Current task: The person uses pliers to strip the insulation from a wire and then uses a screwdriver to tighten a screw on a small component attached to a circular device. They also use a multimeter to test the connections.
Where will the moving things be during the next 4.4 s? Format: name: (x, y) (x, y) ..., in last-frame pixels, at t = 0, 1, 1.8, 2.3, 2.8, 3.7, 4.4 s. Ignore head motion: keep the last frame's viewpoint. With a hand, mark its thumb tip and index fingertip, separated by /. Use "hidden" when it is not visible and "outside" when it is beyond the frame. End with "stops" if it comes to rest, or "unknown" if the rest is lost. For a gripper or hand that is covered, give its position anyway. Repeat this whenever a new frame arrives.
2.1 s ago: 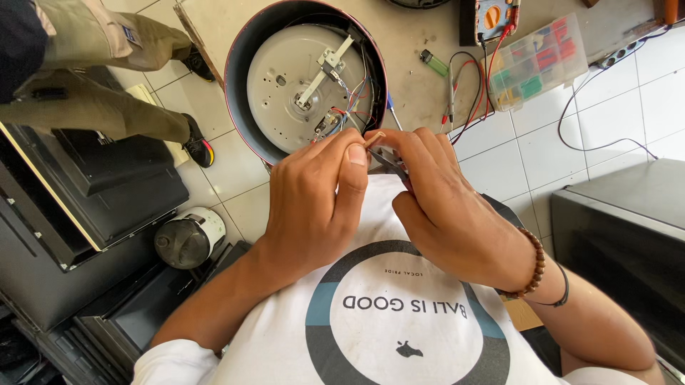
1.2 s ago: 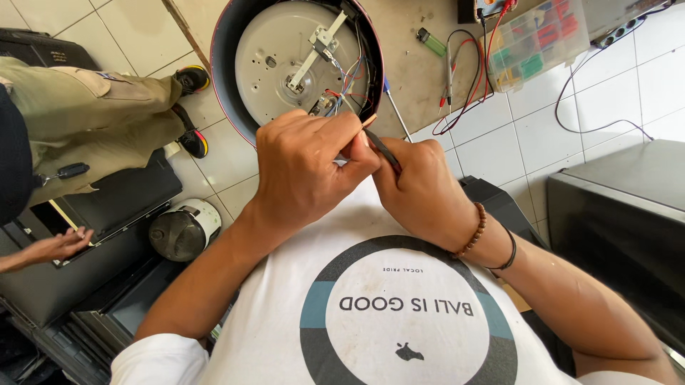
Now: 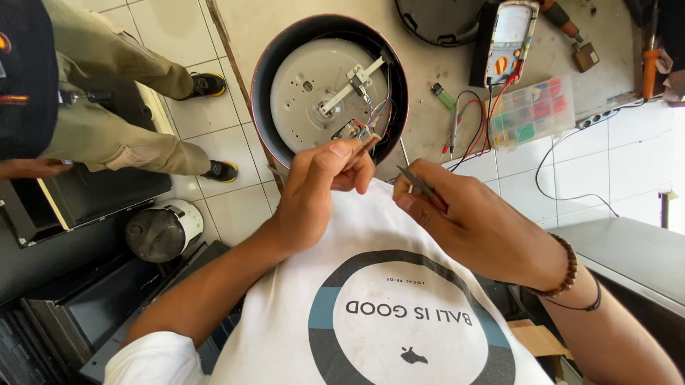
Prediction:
red-handled cutting pliers: (423, 188) (368, 152) (370, 157) (378, 162) (378, 161) (374, 180) (382, 179)
short wire piece with cream sleeve: (367, 145) (332, 135) (336, 134) (347, 141) (355, 141) (355, 168) (368, 167)
left hand: (344, 151)/(363, 189) (318, 155)/(331, 185) (322, 152)/(333, 183) (333, 158)/(339, 190) (348, 156)/(352, 187) (346, 175)/(325, 195) (359, 181)/(347, 202)
right hand: (401, 200)/(413, 214) (399, 181)/(350, 142) (397, 184)/(344, 143) (397, 183)/(351, 149) (377, 168)/(382, 187) (362, 202)/(402, 218) (401, 209)/(363, 181)

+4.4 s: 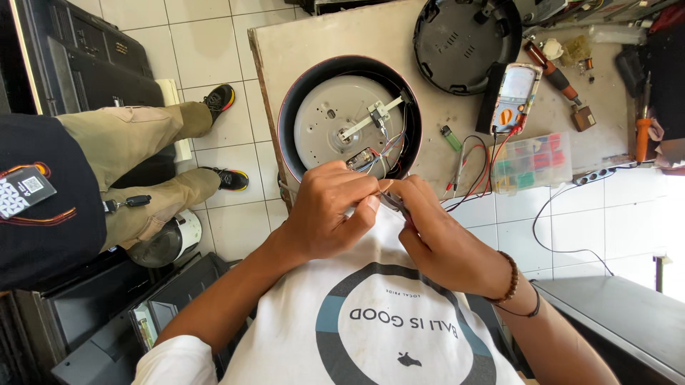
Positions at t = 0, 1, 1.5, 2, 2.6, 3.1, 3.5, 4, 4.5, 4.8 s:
red-handled cutting pliers: (395, 202) (401, 198) (419, 206) (447, 219) (440, 236) (449, 171) (451, 173) (416, 161) (415, 178) (427, 189)
short wire piece with cream sleeve: (384, 189) (383, 176) (378, 191) (372, 210) (385, 203) (380, 192) (388, 173) (369, 145) (360, 181) (376, 171)
left hand: (377, 200)/(363, 218) (369, 183)/(352, 204) (338, 186)/(316, 202) (364, 222)/(339, 234) (386, 204)/(377, 187) (384, 205)/(402, 199) (383, 197)/(396, 179) (363, 165)/(372, 144) (371, 167)/(366, 166) (366, 183)/(377, 193)
right hand: (409, 232)/(377, 202) (394, 197)/(403, 217) (395, 201)/(435, 220) (386, 226)/(378, 200) (396, 210)/(397, 202) (391, 189)/(391, 195) (393, 168)/(383, 162) (424, 184)/(377, 133) (413, 194)/(382, 193) (425, 201)/(388, 215)

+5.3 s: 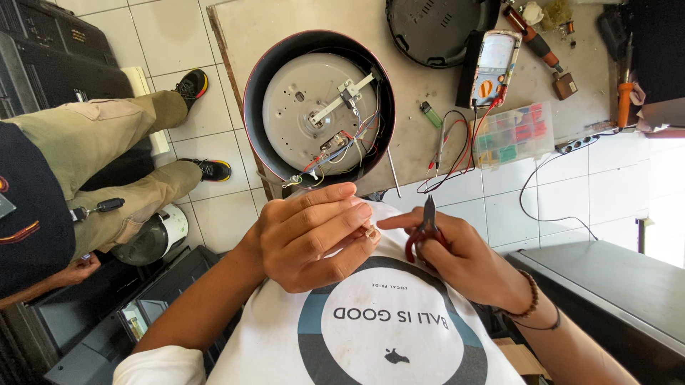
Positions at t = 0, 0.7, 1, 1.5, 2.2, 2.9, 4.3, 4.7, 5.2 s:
red-handled cutting pliers: (426, 227) (440, 208) (417, 202) (424, 239) (390, 168) (403, 153) (405, 148) (425, 135) (487, 152)
short wire piece with cream sleeve: (369, 231) (382, 170) (365, 145) (383, 138) (379, 181) (386, 159) (396, 135) (419, 130) (474, 121)
left hand: (375, 237)/(376, 241) (378, 178)/(383, 190) (366, 162)/(352, 139) (384, 152)/(381, 119) (388, 174)/(394, 155) (384, 172)/(392, 153) (399, 142)/(395, 162) (424, 145)/(413, 154) (465, 130)/(450, 163)
right hand: (430, 246)/(382, 234) (420, 231)/(387, 216) (401, 206)/(392, 173) (416, 239)/(376, 210) (398, 190)/(372, 162) (423, 178)/(395, 135) (399, 149)/(416, 168) (428, 128)/(441, 147) (461, 161)/(468, 147)

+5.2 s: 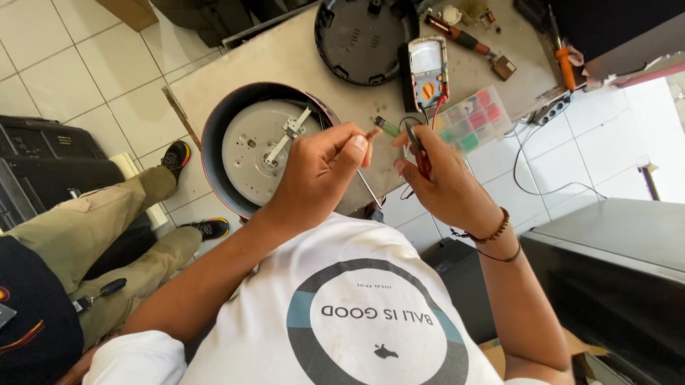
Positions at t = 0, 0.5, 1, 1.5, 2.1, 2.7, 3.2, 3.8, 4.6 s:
red-handled cutting pliers: (420, 153) (391, 166) (392, 167) (395, 171) (388, 171) (382, 164) (427, 208) (461, 216) (481, 69)
short wire piece with cream sleeve: (370, 136) (370, 138) (378, 141) (378, 147) (381, 151) (377, 152) hidden hidden (323, 238)
left hand: (363, 145)/(365, 176) (354, 145)/(373, 148) (371, 158)/(376, 160) (372, 157)/(380, 171) (382, 158)/(370, 178) (377, 160)/(364, 166) (325, 223)/(336, 241) (329, 226)/(341, 237) (324, 248)/(336, 241)
right hand: (400, 167)/(402, 153) (408, 200)/(372, 144) (393, 192)/(364, 147) (385, 185)/(373, 199) (380, 171)/(385, 194) (376, 159)/(387, 177) (413, 206)/(405, 209) (452, 211)/(442, 211) (473, 80)/(482, 58)

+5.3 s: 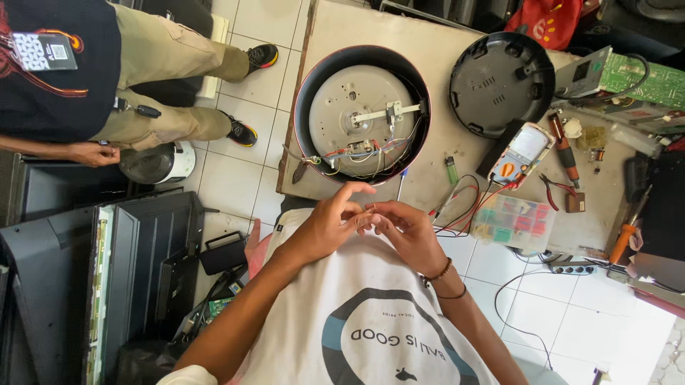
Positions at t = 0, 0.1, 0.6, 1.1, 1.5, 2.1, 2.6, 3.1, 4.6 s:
short wire piece with cream sleeve: (365, 214) (367, 216) (343, 181) (352, 151) (350, 150) (353, 151) (347, 153) (345, 154) (330, 159)
bundle of colored rice cooker wires: (340, 155) (340, 155) (340, 155) hidden hidden hidden hidden (328, 167) (322, 165)
left hand: (373, 221)/(374, 194) (371, 225)/(377, 189) (342, 188)/(353, 152) (341, 160)/(345, 156) (339, 160)/(342, 158) (339, 162)/(342, 159) (338, 163)/(343, 160) (330, 167)/(331, 167) (326, 166)/(324, 168)
right hand: (370, 223)/(364, 213) (372, 223)/(367, 218) (367, 178)/(362, 175) (378, 148)/(381, 151) (366, 142)/(370, 144) (369, 141)/(373, 143) (354, 148)/(358, 148) (356, 148)/(359, 151) (336, 166)/(329, 163)

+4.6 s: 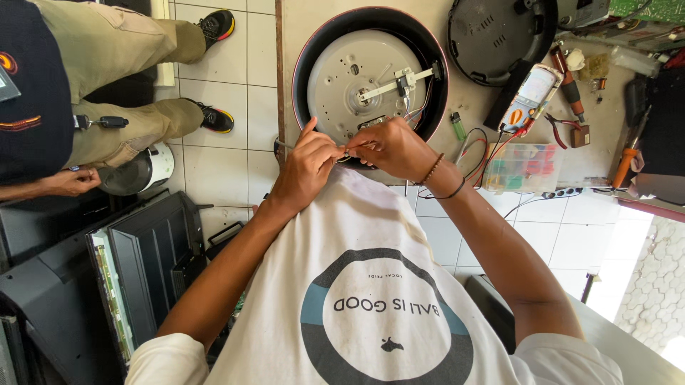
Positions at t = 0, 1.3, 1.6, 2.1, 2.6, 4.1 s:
left hand: (344, 156)/(343, 159) (336, 161)/(339, 161) (336, 158)/(339, 160) (337, 157)/(341, 159) (346, 154)/(341, 130) (341, 160)/(340, 157)
right hand: (358, 156)/(350, 154) (373, 155)/(366, 151) (365, 146)/(362, 142) (359, 147)/(361, 142) (352, 152)/(348, 147) (379, 155)/(383, 154)

